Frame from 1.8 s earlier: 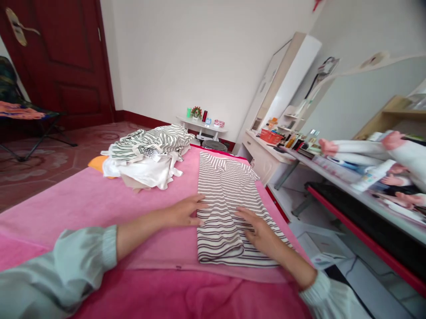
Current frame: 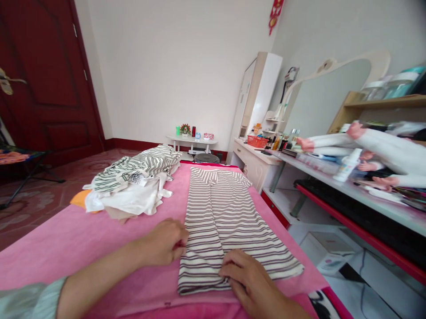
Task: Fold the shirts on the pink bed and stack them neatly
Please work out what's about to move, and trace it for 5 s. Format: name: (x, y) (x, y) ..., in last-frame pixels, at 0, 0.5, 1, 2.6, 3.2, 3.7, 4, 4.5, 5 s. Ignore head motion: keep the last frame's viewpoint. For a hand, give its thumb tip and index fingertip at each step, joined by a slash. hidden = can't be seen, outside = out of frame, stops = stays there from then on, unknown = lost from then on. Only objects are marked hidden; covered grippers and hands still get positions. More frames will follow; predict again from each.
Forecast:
white T-shirt with dark stripes: (225, 225) (227, 224) (227, 224) (203, 197) (203, 198) (207, 209) (207, 218) stops
left hand: (184, 250)/(184, 251) (206, 279)/(219, 250) (209, 264)/(220, 251) (210, 217)/(216, 215) (211, 218)/(215, 218) (204, 202)/(208, 204) (205, 203)/(210, 203) (209, 223)/(216, 217) (210, 219)/(214, 217)
right hand: (234, 279)/(219, 282) (275, 251)/(273, 239) (289, 251)/(299, 258) (202, 173)/(204, 172) (196, 182)/(197, 175) unknown

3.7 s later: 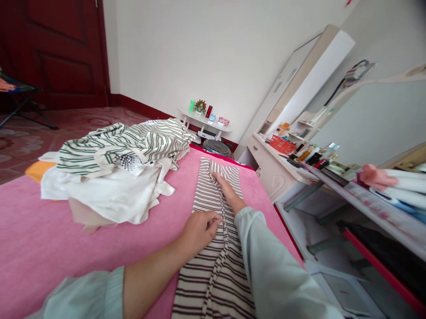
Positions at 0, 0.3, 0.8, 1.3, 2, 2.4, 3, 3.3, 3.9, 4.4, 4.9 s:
white T-shirt with dark stripes: (221, 234) (220, 252) (224, 262) (224, 263) (217, 229) (215, 223) (216, 220) (218, 215) (212, 210) (211, 211) (219, 211)
left hand: (219, 222)/(223, 226) (219, 225)/(224, 224) (223, 264)/(232, 254) (227, 261)/(231, 256) (212, 222)/(220, 212) (219, 184)/(220, 182) (214, 187)/(215, 187) (212, 186)/(214, 185) (204, 179)/(208, 176) (201, 178)/(204, 172) (203, 179)/(205, 173)

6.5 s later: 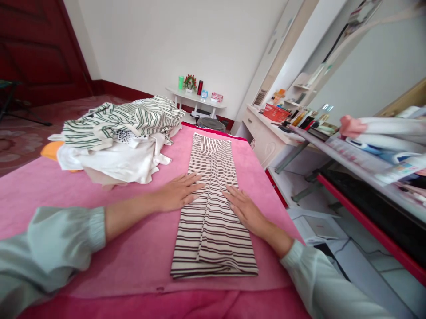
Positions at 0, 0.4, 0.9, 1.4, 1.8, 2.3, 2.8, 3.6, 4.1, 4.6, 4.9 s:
white T-shirt with dark stripes: (213, 199) (214, 200) (210, 204) (209, 173) (210, 173) (214, 170) stops
left hand: (197, 197)/(207, 185) (179, 220)/(191, 219) (173, 251)/(177, 260) (198, 149)/(196, 145) (197, 154)/(202, 148) (219, 169)/(221, 160) (211, 162)/(214, 154) (209, 154)/(203, 146) (205, 161)/(196, 151) (202, 181)/(194, 163) (199, 180)/(194, 163)
right hand: (232, 206)/(223, 193) (249, 244)/(234, 233) unknown

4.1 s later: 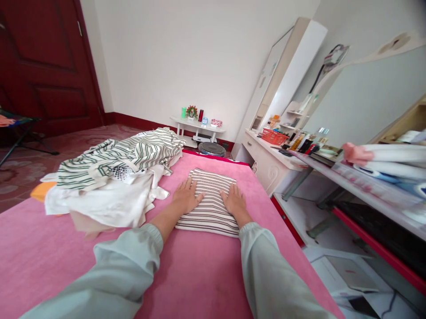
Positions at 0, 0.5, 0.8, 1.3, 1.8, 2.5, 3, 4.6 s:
left hand: (205, 193)/(196, 181) (201, 220)/(194, 196) (199, 218)/(193, 197) (202, 220)/(194, 196) (213, 201)/(214, 193) (224, 203)/(235, 204) (223, 204)/(235, 206) (198, 210)/(192, 203)
right hand: (223, 190)/(233, 185) (226, 203)/(236, 195) (192, 219)/(204, 197) (219, 203)/(225, 191) (216, 200)/(217, 192) (238, 183)/(239, 182) unknown

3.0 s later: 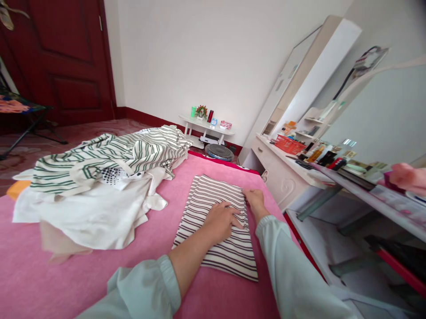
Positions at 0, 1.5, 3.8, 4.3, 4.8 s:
white T-shirt with dark stripes: (216, 223) (215, 219) (222, 224) (227, 224) (230, 216)
left hand: (231, 223)/(244, 228) (199, 230)/(193, 219) (193, 212)/(185, 211) (205, 221)/(212, 206) (231, 262)/(241, 262)

